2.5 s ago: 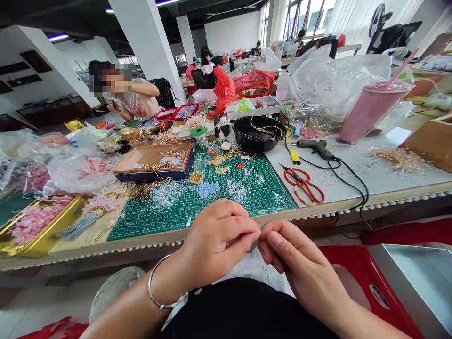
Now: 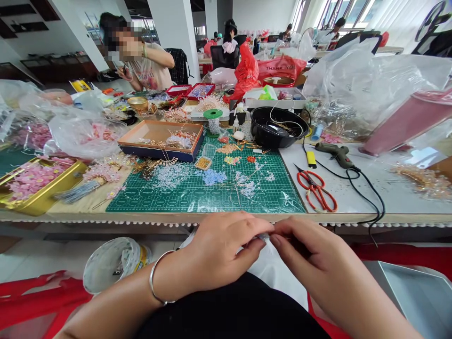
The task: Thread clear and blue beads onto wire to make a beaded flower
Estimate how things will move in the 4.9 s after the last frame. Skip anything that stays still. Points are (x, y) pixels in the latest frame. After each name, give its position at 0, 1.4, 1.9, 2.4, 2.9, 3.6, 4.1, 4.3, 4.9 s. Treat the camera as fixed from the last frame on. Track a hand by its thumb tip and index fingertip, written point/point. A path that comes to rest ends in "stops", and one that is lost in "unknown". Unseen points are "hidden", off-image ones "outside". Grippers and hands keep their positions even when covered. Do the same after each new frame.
blue beaded wire flower sprig: (264, 236) (268, 238) (268, 237) (269, 238) (269, 241) (269, 244) (265, 240) stops
left hand: (260, 243)/(275, 233) (270, 230)/(268, 228) (270, 229)/(267, 229) (269, 226)/(269, 231) (270, 229)/(270, 233) (271, 236)/(269, 236) (265, 231)/(265, 234) (266, 231)/(266, 234) (266, 231)/(269, 237)
right hand: (273, 239)/(273, 250) (278, 245)/(277, 247) (280, 249)/(279, 253) (286, 254)/(284, 257) (283, 256)/(284, 266) (280, 255)/(279, 261) (283, 256)/(282, 261) (281, 255)/(279, 263) (283, 256)/(283, 266)

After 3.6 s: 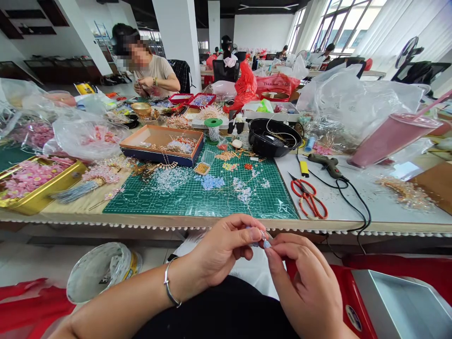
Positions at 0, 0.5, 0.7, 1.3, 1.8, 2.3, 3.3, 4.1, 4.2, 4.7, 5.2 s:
right hand: (273, 252)/(272, 257) (276, 254)/(274, 258) (274, 253)/(272, 260) (276, 254)/(275, 262) (278, 255)/(276, 262) (279, 260)/(278, 263) (266, 248)/(272, 258) (264, 248)/(267, 261) (263, 248)/(267, 261) (263, 255)/(269, 271) (264, 252)/(274, 270)

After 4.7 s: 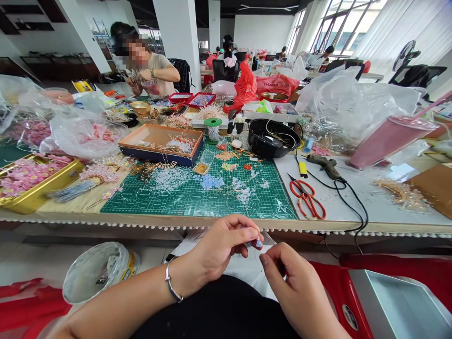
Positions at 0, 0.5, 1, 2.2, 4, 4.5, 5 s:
blue beaded wire flower sprig: (256, 244) (261, 245) (260, 249) (261, 259) (298, 244) (305, 258) (300, 254)
left hand: (259, 233)/(257, 235) (264, 236)/(261, 238) (267, 240)/(263, 244) (268, 250)/(264, 255) unknown
right hand: (262, 256)/(268, 271) (263, 252)/(273, 270) (267, 250)/(268, 249) (273, 247)/(271, 250) (294, 242)/(294, 248) (305, 261)/(301, 267) (306, 264)/(306, 269)

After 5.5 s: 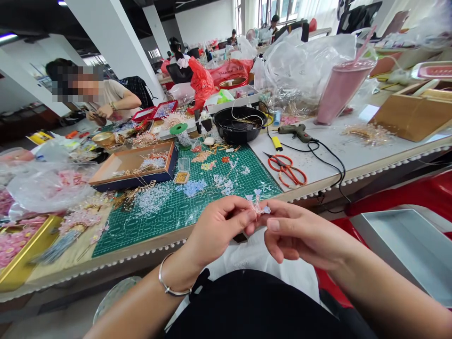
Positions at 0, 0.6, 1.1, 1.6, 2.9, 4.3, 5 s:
blue beaded wire flower sprig: (258, 205) (250, 218) (253, 231) (260, 240) (250, 207) (251, 229) (252, 237)
left hand: (256, 215)/(256, 218) (245, 229)/(251, 226) (246, 233)/(244, 239) (253, 242)/(252, 249) (248, 208)/(246, 218) (248, 236)/(244, 241) (240, 245)/(242, 247)
right hand: (264, 222)/(258, 219) (245, 226)/(253, 234) (256, 240)/(253, 243) (254, 250)/(258, 247) (259, 228)/(250, 218) (265, 242)/(247, 245) (255, 247)/(250, 252)

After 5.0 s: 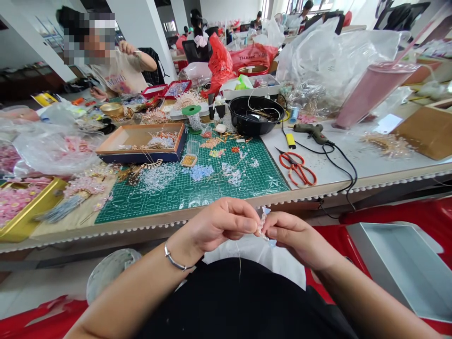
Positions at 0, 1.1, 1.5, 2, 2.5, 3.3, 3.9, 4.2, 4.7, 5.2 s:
blue beaded wire flower sprig: (264, 224) (262, 234) (264, 216) (252, 224) (197, 197) (192, 192) stops
left hand: (258, 228)/(257, 231) (251, 225)/(252, 229) (262, 227)/(257, 233) (244, 219)/(238, 215) (186, 197)/(190, 201) (166, 171)/(166, 170) (149, 162)/(153, 161) (150, 165)/(155, 164) (151, 169)/(155, 166) (150, 164)/(156, 158)
right hand: (266, 233)/(260, 238) (262, 238)/(266, 246) (264, 215)/(269, 227) (249, 224)/(255, 235) (229, 213)/(231, 221) (212, 220)/(214, 228) (211, 220)/(212, 228) (192, 183)/(193, 190) (159, 173)/(159, 168) (162, 166)/(164, 162)

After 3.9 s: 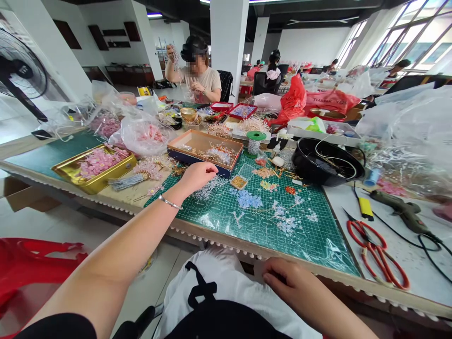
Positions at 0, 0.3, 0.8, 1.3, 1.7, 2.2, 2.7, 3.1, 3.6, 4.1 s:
thin beading wire: hidden hidden (217, 179) (225, 178) (229, 183) (222, 184) (223, 178) (218, 178) (226, 184) (249, 174)
left hand: (215, 175)/(218, 174) (216, 179)/(219, 178) (213, 181)/(217, 179) (222, 180)/(227, 177) (223, 198)/(222, 196) (218, 189)/(221, 190) (207, 165)/(207, 165) (215, 175)/(216, 176) (224, 189)/(224, 185) (219, 190)/(219, 185)
right hand: (268, 273)/(266, 283) (256, 218)/(253, 224) (218, 188)/(218, 182) (227, 184)/(227, 180) (230, 185)/(230, 182) (223, 185)/(222, 183) (226, 172)/(226, 172) (223, 175)/(221, 175) (228, 181)/(226, 181) (254, 170)/(256, 177)

